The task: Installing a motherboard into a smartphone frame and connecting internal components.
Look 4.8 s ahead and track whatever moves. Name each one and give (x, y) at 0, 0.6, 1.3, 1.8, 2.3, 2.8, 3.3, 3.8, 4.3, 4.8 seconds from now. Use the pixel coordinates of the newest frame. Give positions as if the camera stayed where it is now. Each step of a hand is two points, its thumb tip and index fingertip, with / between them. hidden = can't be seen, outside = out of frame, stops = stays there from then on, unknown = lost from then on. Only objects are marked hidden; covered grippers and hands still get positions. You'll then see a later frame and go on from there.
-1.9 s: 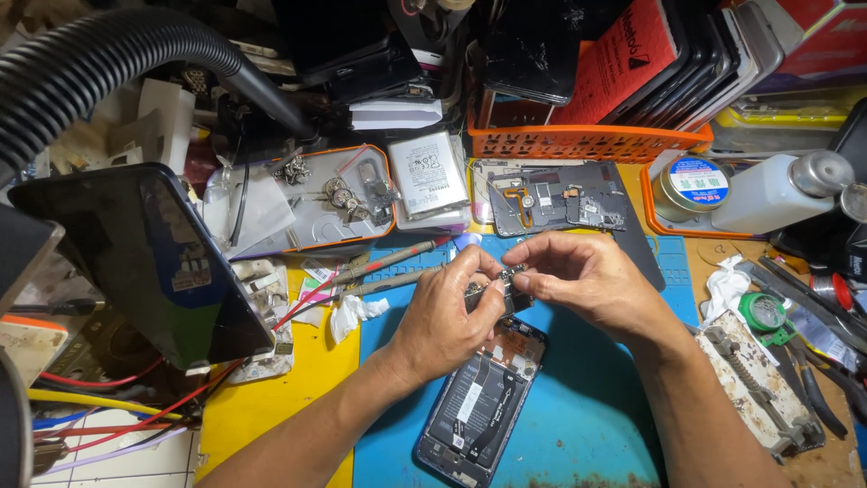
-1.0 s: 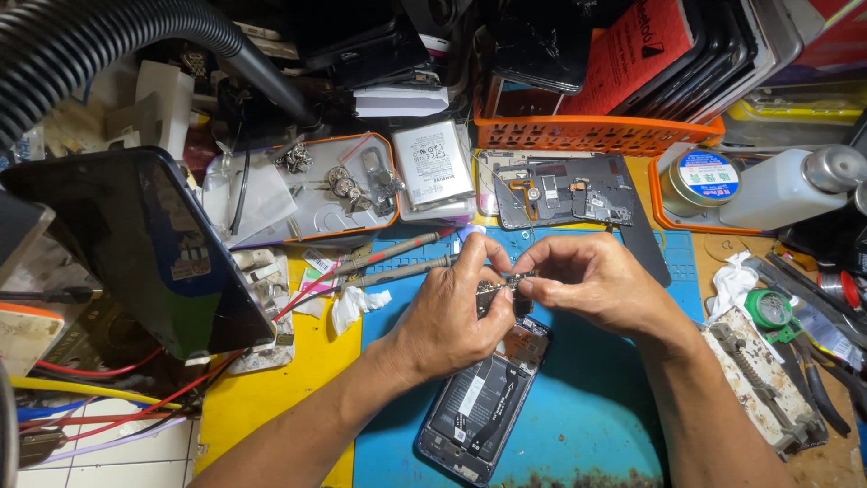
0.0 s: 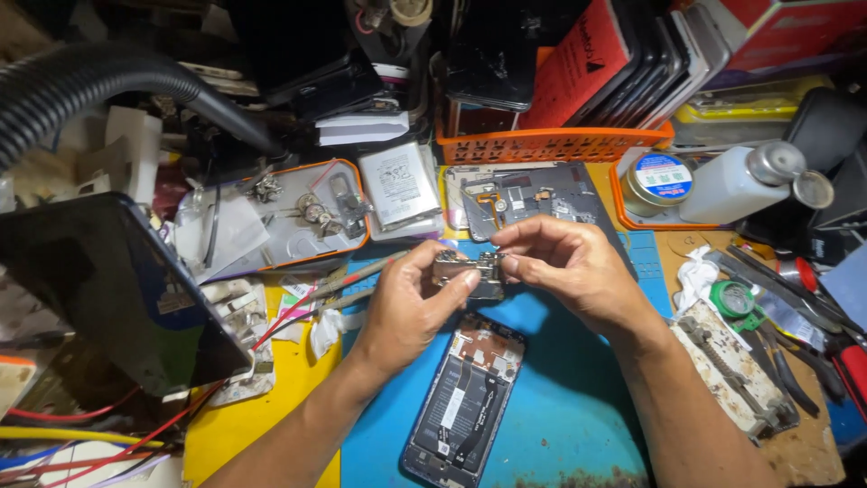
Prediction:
smartphone motherboard: (470, 275) (481, 287) (489, 291) (489, 264) (496, 266) (474, 266) (472, 268) (469, 270) (468, 270) (483, 276)
left hand: (474, 277)/(473, 266) (489, 288)/(491, 278) (489, 294)/(498, 267) (469, 284)/(492, 266) (475, 304)/(502, 271) (474, 277)/(468, 245) (478, 282)/(464, 250) (475, 280)/(461, 255) (475, 279)/(463, 256) (479, 287)/(474, 266)
right hand: (500, 268)/(493, 245) (552, 201)/(551, 185) (548, 225)/(547, 209) (523, 263)/(520, 242) (522, 256)/(523, 241) (515, 255)/(517, 241) (496, 275)/(498, 245) (490, 280)/(495, 250) (487, 280)/(490, 235) (493, 287)/(503, 244)

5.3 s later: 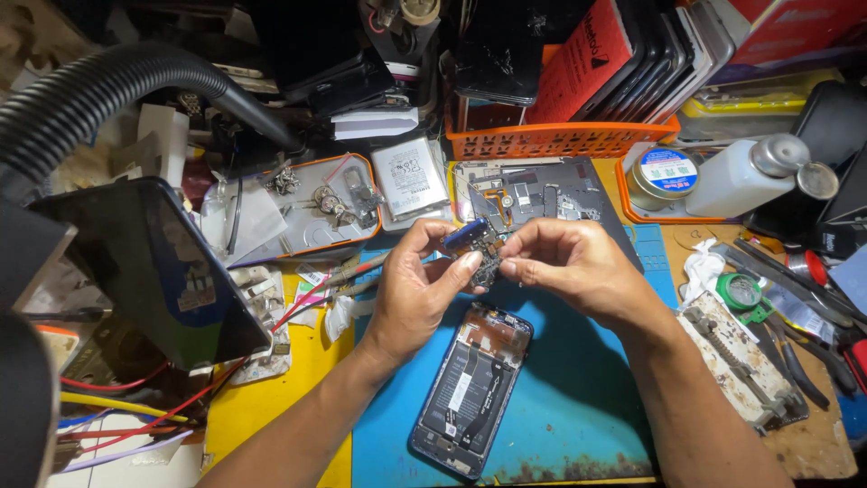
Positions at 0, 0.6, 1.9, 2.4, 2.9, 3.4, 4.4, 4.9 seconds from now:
smartphone motherboard: (478, 253) (581, 178) (535, 227) (519, 247) (517, 251) stops
open blue smartphone frame with battery: (471, 390) (484, 387) (497, 294) stops
left hand: (478, 256)/(470, 235) (515, 417)/(453, 331) (508, 282)/(509, 262) (496, 268)/(507, 261) (497, 284)/(507, 259) (501, 292)/(506, 262) (502, 293)/(504, 261) (508, 286)/(511, 261)
right hand: (503, 271)/(501, 256) (611, 196)/(610, 187) (570, 228)/(565, 213) (552, 247)/(545, 235) (551, 249)/(548, 239) (547, 247)/(551, 235) (536, 248)/(549, 234) (532, 247)/(549, 235)

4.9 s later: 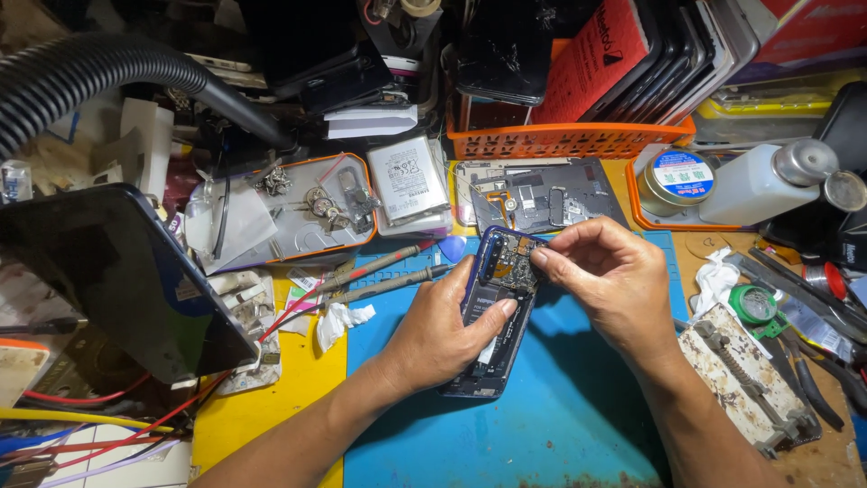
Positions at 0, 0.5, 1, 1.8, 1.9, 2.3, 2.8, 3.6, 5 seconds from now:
smartphone motherboard: (513, 262) (515, 264) (510, 271) (519, 285) (517, 285) (505, 275) (504, 273) (507, 274) (514, 282)
open blue smartphone frame with battery: (493, 313) (496, 316) (491, 323) (497, 335) (496, 335) (487, 328) (489, 329) (490, 329) (495, 337)
left hand: (506, 300)/(510, 273) (504, 284)/(515, 283) (487, 266)/(498, 295) (498, 281)/(500, 308) (500, 279)/(503, 307) (482, 273)/(491, 295) (491, 283)/(496, 292) (498, 290)/(487, 300) (495, 285)/(498, 303)
right hand: (533, 257)/(550, 245) (546, 255)/(546, 222) (535, 263)/(534, 243) (540, 269)/(530, 258) (540, 267)/(531, 259) (531, 270)/(534, 259) (521, 268)/(527, 266) (527, 271)/(535, 273) (537, 268)/(530, 255)

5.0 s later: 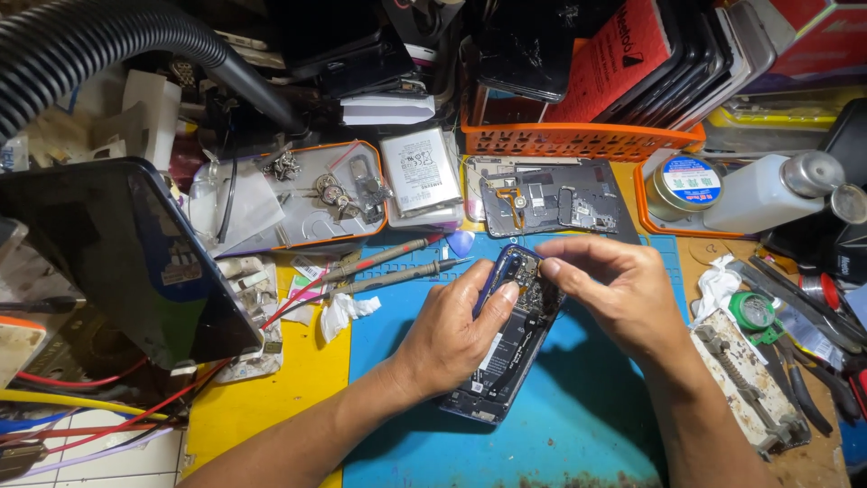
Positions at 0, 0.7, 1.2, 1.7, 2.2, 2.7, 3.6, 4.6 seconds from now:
smartphone motherboard: (526, 281) (526, 285) (528, 283) (510, 255) (514, 255) (527, 259) stops
open blue smartphone frame with battery: (505, 335) (501, 339) (503, 338) (492, 310) (498, 306) (508, 312) stops
left hand: (508, 283)/(508, 301) (513, 291)/(512, 305) (506, 278)/(507, 306) (498, 265)/(502, 260) (513, 289)/(504, 248) (505, 297)/(506, 248) (499, 299)/(508, 257) (502, 302)/(508, 265)
right hand: (549, 267)/(541, 254) (535, 283)/(534, 265) (536, 283)/(533, 266) (556, 262)/(546, 223) (522, 287)/(526, 223) (512, 283)/(528, 224) (515, 284)/(533, 239) (518, 282)/(532, 238)

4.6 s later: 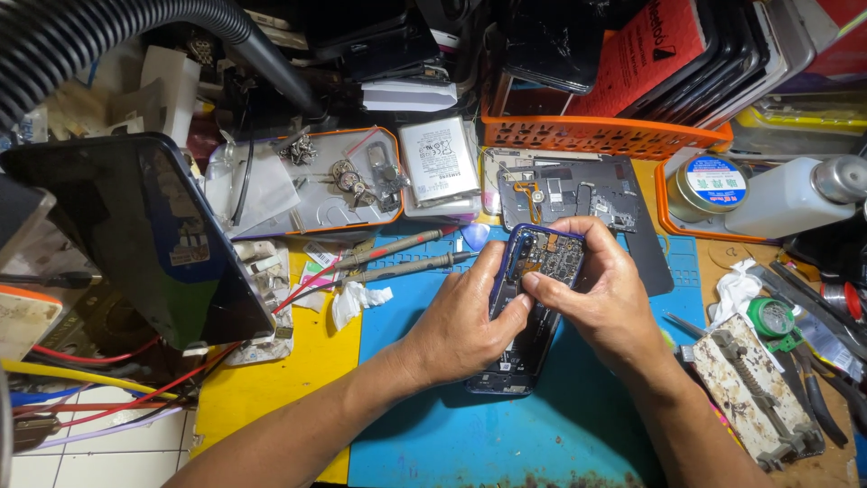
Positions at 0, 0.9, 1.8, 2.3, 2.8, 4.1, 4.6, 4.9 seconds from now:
smartphone motherboard: (546, 258) (546, 256) (551, 260) (532, 246) (535, 250) (517, 249) stops
open blue smartphone frame with battery: (523, 310) (522, 309) (525, 313) (515, 300) (517, 304) (501, 303) stops
left hand: (518, 296)/(525, 258) (519, 296)/(526, 259) (528, 285)/(530, 265) (510, 252)/(529, 234) (514, 268)/(523, 248) (526, 277)/(515, 248) stops
right hand: (534, 276)/(550, 232) (532, 274)/(547, 229) (535, 278)/(552, 229) (540, 276)/(543, 210) (534, 275)/(542, 219) stops

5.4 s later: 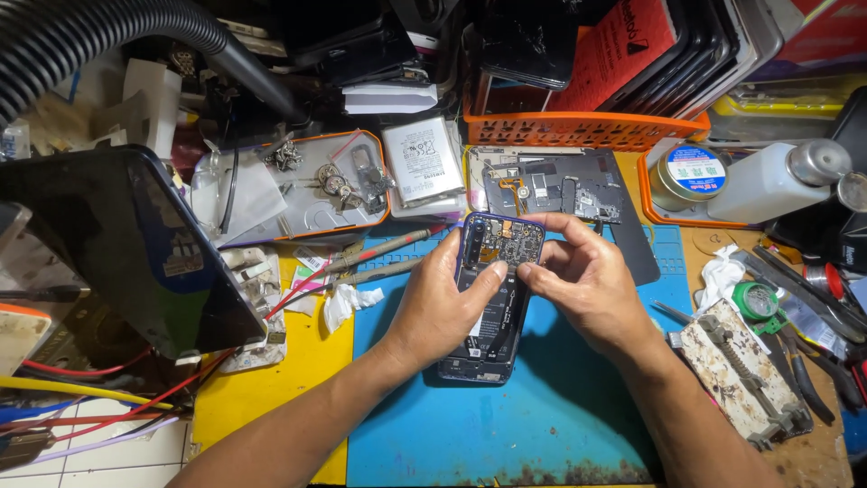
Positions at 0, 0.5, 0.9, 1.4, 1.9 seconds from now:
left hand: (500, 260)/(499, 241) (489, 241)/(508, 246) (484, 238)/(506, 252) (499, 247)/(511, 244) (497, 245)/(509, 240)
right hand: (517, 274)/(519, 220) (514, 269)/(514, 215) (515, 270)/(518, 217) (508, 278)/(516, 203) (491, 310)/(527, 172)

